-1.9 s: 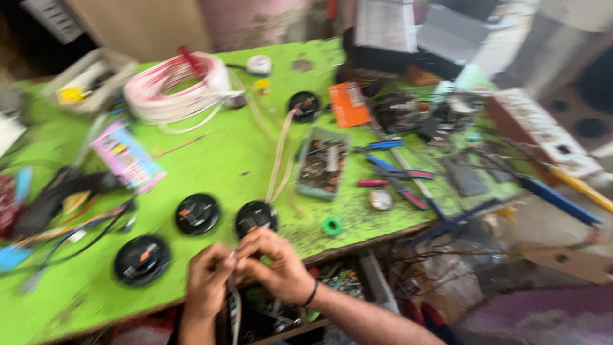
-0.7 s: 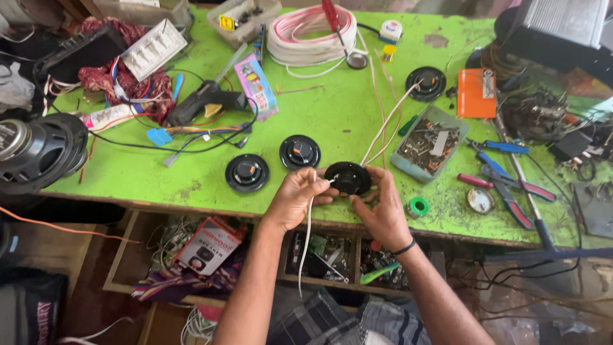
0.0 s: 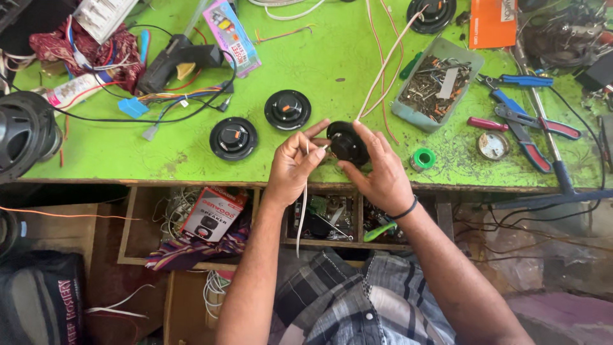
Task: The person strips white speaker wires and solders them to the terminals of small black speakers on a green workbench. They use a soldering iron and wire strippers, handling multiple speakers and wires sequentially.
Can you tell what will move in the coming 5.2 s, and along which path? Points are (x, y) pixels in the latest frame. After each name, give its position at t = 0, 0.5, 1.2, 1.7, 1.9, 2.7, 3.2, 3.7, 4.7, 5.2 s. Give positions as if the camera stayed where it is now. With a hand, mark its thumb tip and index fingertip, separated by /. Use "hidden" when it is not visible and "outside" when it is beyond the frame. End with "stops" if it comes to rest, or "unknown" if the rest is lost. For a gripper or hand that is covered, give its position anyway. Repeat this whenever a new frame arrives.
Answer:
right hand: (341, 165)/(361, 121) (340, 166)/(358, 126) (347, 166)/(358, 124) (349, 167)/(363, 124) (350, 165)/(365, 123) (589, 197)/(611, 189) (432, 193)/(438, 174) (454, 181)/(461, 163) (418, 166)/(425, 133) outside

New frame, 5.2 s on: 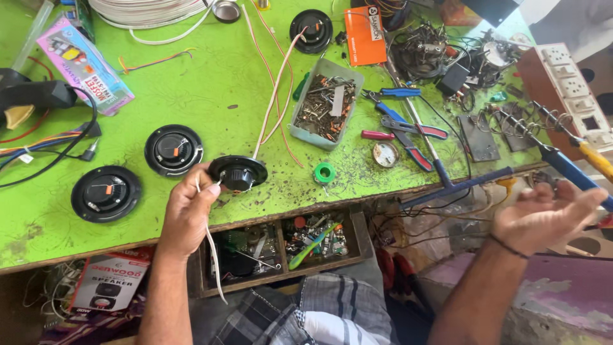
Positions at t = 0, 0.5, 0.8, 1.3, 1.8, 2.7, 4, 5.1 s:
blue-handled soldering iron: (560, 163) (490, 200) (438, 227) (421, 218) (419, 217) (421, 218) (306, 205) (315, 209)

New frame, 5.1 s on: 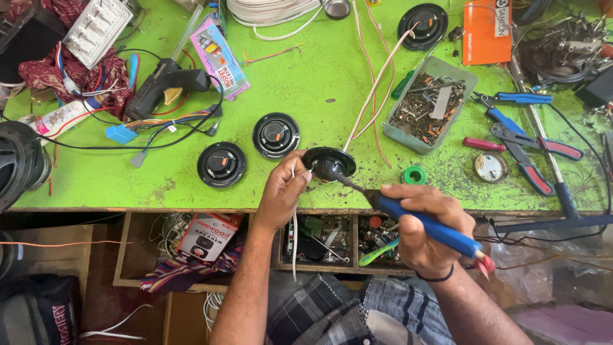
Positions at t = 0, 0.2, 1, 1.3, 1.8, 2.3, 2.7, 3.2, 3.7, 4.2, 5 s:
small round black speaker: (329, 163) (329, 164) (334, 177) (331, 179) (325, 184) stops
short white speaker wire: (295, 222) (295, 223) (309, 174) (311, 224) (314, 167) stops
blue-handled soldering iron: (402, 212) (412, 187) (383, 177) (373, 190) (437, 250) (427, 237) (411, 233) (405, 227) stops
left hand: (307, 176)/(295, 186) (308, 175)/(294, 186) (315, 180)/(312, 181) (313, 173)/(314, 173) (328, 168)/(328, 165) stops
right hand: (404, 219)/(410, 200) (378, 193)/(387, 179) (345, 190)/(358, 195) (330, 206)/(343, 205) (421, 257)/(441, 238) (422, 252)/(429, 245) (407, 247)/(414, 237) (402, 243)/(409, 231) stops

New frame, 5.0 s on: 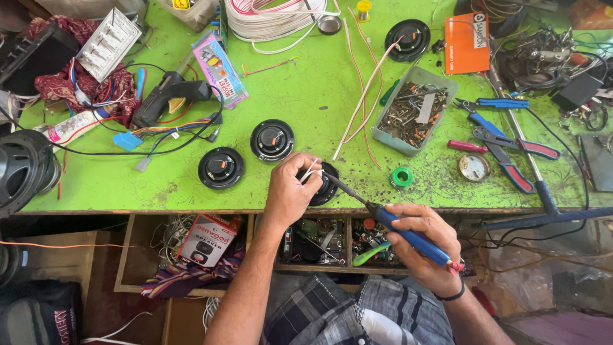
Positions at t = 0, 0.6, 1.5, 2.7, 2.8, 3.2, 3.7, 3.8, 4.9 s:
blue-handled soldering iron: (391, 220) (395, 224) (414, 224) (492, 241) (491, 243) (490, 239) (489, 237) (488, 236) (399, 212)
right hand: (388, 236)/(394, 223) (394, 238)/(400, 226) (416, 238)/(420, 224) (511, 243)/(510, 241) (511, 244)/(509, 242) (509, 242)/(509, 240) (508, 239)/(507, 235) (507, 239)/(507, 235) (402, 221)/(406, 209)

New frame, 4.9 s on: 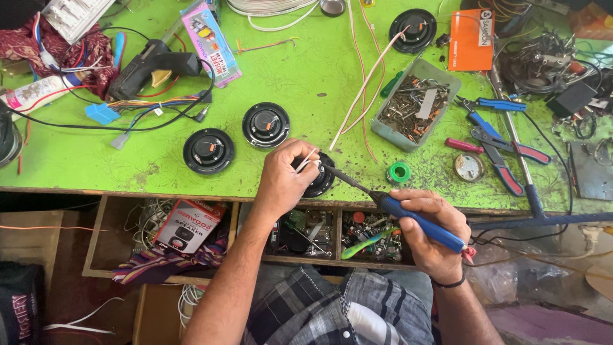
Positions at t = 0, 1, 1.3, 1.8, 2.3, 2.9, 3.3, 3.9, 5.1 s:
small round black speaker: (316, 175) (316, 175) (317, 175) (316, 175) (316, 175) (316, 174) (304, 156) (313, 168) (322, 179)
short white speaker wire: (304, 163) (303, 163) (303, 163) (304, 163) (304, 163) (301, 162) (285, 167) (295, 180) (305, 174)
blue-handled soldering iron: (397, 209) (413, 216) (416, 218) (420, 220) (425, 221) (426, 222) (354, 163) (351, 119) (363, 148)
left hand: (314, 164)/(313, 159) (314, 163)/(313, 159) (314, 163)/(313, 159) (313, 164)/(313, 159) (313, 163)/(313, 159) (310, 160)/(310, 157) (281, 145)/(282, 146) (299, 185)/(301, 182) (304, 175)/(309, 171)
right hand: (401, 218)/(405, 206) (421, 227)/(424, 214) (425, 229)/(427, 215) (428, 232)/(432, 217) (432, 233)/(437, 219) (425, 240)/(431, 223) (308, 194)/(319, 170) (323, 158)/(322, 147) (325, 183)/(323, 167)

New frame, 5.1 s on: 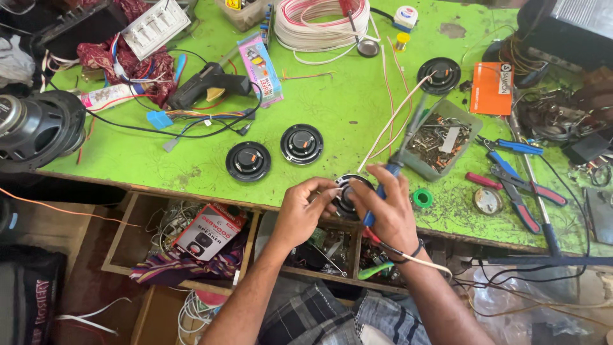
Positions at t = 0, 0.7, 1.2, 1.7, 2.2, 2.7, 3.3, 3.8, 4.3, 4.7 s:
short white speaker wire: (335, 190) (335, 206) (343, 208) stops
blue-handled soldering iron: (393, 171) (398, 180) (387, 181) (401, 193) (534, 277) (550, 299) (456, 200) (463, 207) (528, 257) (557, 299)
green solder wire spool: (421, 198) (421, 198) (421, 198) (421, 198) (421, 198) (421, 198) (424, 201) (439, 198) (435, 195) (435, 195)
left hand: (334, 190)/(338, 188) (338, 208)/(338, 204) (340, 205)/(337, 207) (341, 206)/(338, 206) (340, 207)/(337, 207) (342, 206)/(338, 206) (343, 206)/(338, 205) (343, 208)/(338, 205) (343, 207)/(338, 203) (340, 204)/(334, 206)
right hand: (354, 199)/(355, 184) (352, 217)/(366, 191) (365, 220)/(350, 197) (369, 222)/(361, 204) (531, 299)/(548, 284) (567, 307)/(565, 288) (416, 203)/(430, 193) (433, 211)/(438, 196) (505, 255)/(504, 246) (605, 329)/(587, 308)

